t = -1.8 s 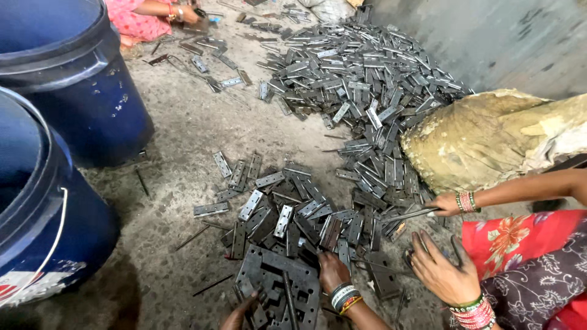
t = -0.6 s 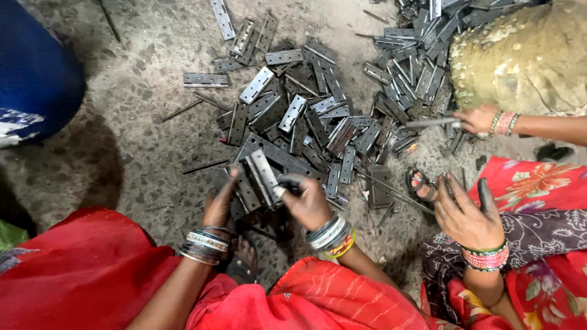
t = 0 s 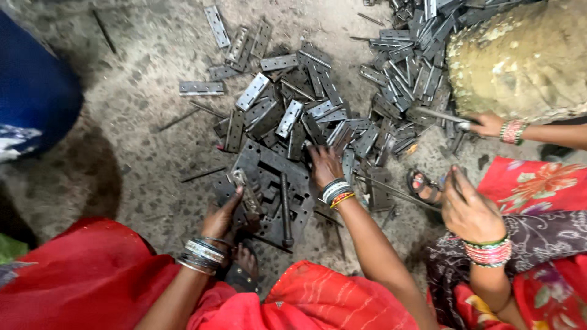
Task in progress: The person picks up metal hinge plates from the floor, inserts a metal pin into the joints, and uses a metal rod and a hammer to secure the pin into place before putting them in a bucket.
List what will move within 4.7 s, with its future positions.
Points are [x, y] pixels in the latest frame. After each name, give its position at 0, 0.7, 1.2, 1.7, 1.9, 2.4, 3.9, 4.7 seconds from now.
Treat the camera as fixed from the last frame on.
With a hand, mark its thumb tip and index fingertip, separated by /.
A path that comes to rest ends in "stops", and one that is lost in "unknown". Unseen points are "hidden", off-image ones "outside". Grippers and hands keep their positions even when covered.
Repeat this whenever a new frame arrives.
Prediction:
stack of steel hinges: [238, 192] [233, 201] [233, 193] [232, 193] [237, 193] [238, 197] [228, 202] [229, 207]
left hand: [240, 190]/[246, 190] [229, 186]/[241, 184] [247, 196]/[241, 191] [246, 197]/[236, 189] [242, 198]/[240, 194] [218, 184]/[236, 182] [240, 198]/[244, 193] [244, 201]/[235, 194]
right hand: [316, 165]/[311, 147] [350, 154]/[363, 140] [295, 195]/[297, 186] [262, 213]/[262, 201] [272, 207]/[268, 199] [274, 208]/[268, 200] [304, 190]/[312, 174] [264, 216]/[260, 207]

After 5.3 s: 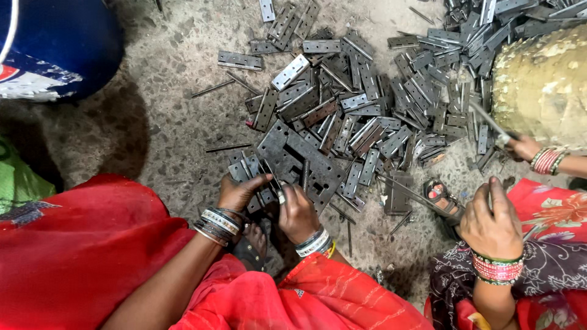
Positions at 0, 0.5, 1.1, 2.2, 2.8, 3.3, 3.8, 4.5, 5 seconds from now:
left hand: [265, 177]/[261, 171] [262, 178]/[259, 173] [267, 187]/[260, 178] [253, 169]/[257, 165] [260, 177]/[269, 186] [255, 170]/[263, 175] [255, 172]/[265, 167] [260, 176]/[263, 178] [262, 174]/[268, 178]
right hand: [283, 197]/[282, 187] [284, 198]/[284, 186] [274, 204]/[282, 195] [304, 182]/[299, 176] [332, 142]/[336, 138] [333, 188]/[336, 166] [313, 182]/[314, 166] [346, 136]/[352, 132] [357, 167]/[360, 157]

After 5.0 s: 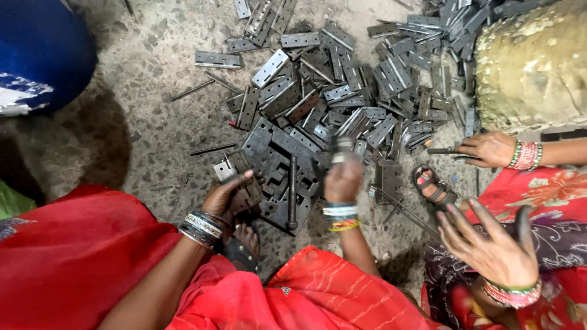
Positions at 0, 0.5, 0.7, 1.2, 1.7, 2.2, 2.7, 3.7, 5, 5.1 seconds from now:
long threaded steel bolt: [293, 191] [293, 191] [293, 191] [293, 191] [293, 191] [276, 172] [323, 154] [352, 145] [263, 169] [282, 160]
stack of steel hinges: [238, 181] [240, 182] [234, 179] [243, 178] [242, 177] [245, 161] [263, 156] [268, 160] [263, 160] [267, 156]
left hand: [247, 175]/[255, 178] [250, 176]/[256, 176] [251, 176]/[253, 175] [253, 178]/[249, 166] [232, 163]/[237, 163] [266, 168]/[255, 152] [277, 164]/[266, 152] [275, 167]/[266, 147] [269, 169]/[264, 140] [270, 167]/[264, 140]
right hand: [344, 159]/[346, 149] [343, 170]/[347, 165] [323, 173]/[328, 167] [510, 195]/[460, 187] [526, 203]/[476, 193] [533, 200]/[485, 188] [529, 197]/[483, 183] [492, 195]/[444, 195] [481, 204]/[443, 199] [486, 210]/[456, 201]

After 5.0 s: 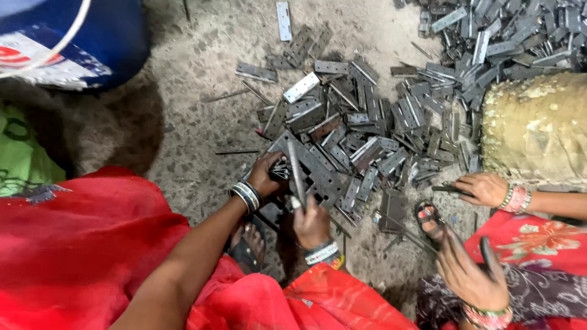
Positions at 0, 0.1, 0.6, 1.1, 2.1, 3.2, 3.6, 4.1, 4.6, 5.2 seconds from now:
long threaded steel bolt: [296, 174] [316, 169] [321, 166] [313, 177] [299, 168] [314, 187] [301, 175] [305, 168] [318, 171] [323, 185]
stack of steel hinges: [280, 170] [284, 167] [284, 165] [284, 167] [280, 166] [279, 167] [274, 167] outside hidden hidden
left hand: [284, 179]/[284, 152] [285, 177]/[283, 151] [285, 177]/[284, 161] [286, 180]/[282, 152] [287, 177]/[283, 157] [281, 177]/[276, 154] [278, 180]/[270, 154] outside [233, 116]/[203, 32] [292, 123]/[282, 104]
right hand: [484, 241]/[450, 230] [488, 248]/[462, 234] [477, 248]/[467, 234] [521, 239]/[465, 230] [488, 242]/[465, 225] [455, 203]/[445, 183] [449, 193]/[439, 173] [460, 188]/[450, 167] [528, 224]/[468, 208] [398, 214]/[392, 193]

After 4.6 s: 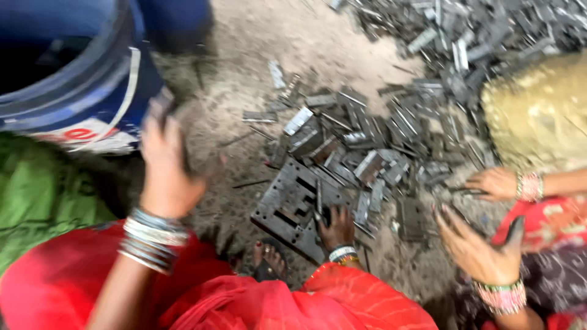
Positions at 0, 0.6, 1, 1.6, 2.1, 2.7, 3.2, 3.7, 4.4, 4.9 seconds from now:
long threaded steel bolt: [319, 202] [328, 215] [328, 215] [328, 215] [328, 215] [328, 215] hidden hidden hidden hidden
small stack of steel hinges: hidden hidden hidden [274, 174] [279, 180] [277, 210] [244, 195] [246, 216] [253, 214] [249, 211]
left hand: [222, 158]/[193, 109] [294, 165]/[284, 151] [294, 165]/[280, 154] [264, 168]/[260, 166] [270, 176]/[267, 175] [272, 207]/[269, 206] [249, 186]/[250, 187] [248, 208]/[255, 215] [263, 210]/[259, 205] [256, 217]/[252, 221]
right hand: [521, 220]/[451, 211] [390, 227]/[385, 210] [325, 229]/[338, 219] [325, 229]/[340, 218] [325, 229]/[341, 219] [323, 229]/[340, 219] [303, 208]/[312, 197] [292, 187]/[292, 179] [298, 197]/[304, 187] [300, 214]/[309, 206]

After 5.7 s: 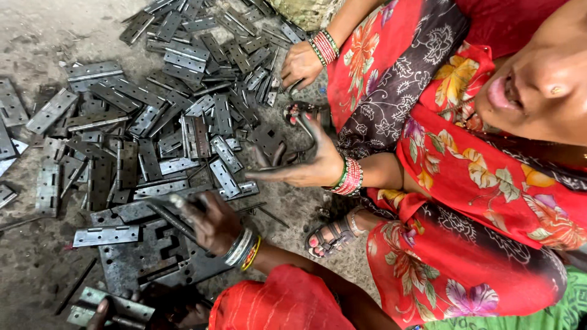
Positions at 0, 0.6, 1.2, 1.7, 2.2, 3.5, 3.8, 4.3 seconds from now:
small stack of steel hinges: [110, 310] [110, 309] [111, 308] [117, 304] [118, 303] [126, 297] [131, 290] [140, 287]
folded shiny steel hinge: [106, 237] [106, 237] [106, 237] [106, 237] [106, 237] [129, 223] [137, 233] [200, 184]
left hand: [109, 277]/[125, 282] [114, 275]/[129, 280] [118, 276]/[131, 280] [121, 280]/[133, 283] [126, 283]/[138, 283] [128, 281]/[116, 306] [126, 283]/[130, 284] [139, 278]/[141, 277]
right hand: [195, 218]/[180, 203] [150, 283]/[144, 264] [157, 313]/[148, 286] [162, 294]/[161, 286] [163, 280]/[159, 275] [148, 237]/[139, 217] [152, 234]/[145, 219] [212, 187]/[207, 177]

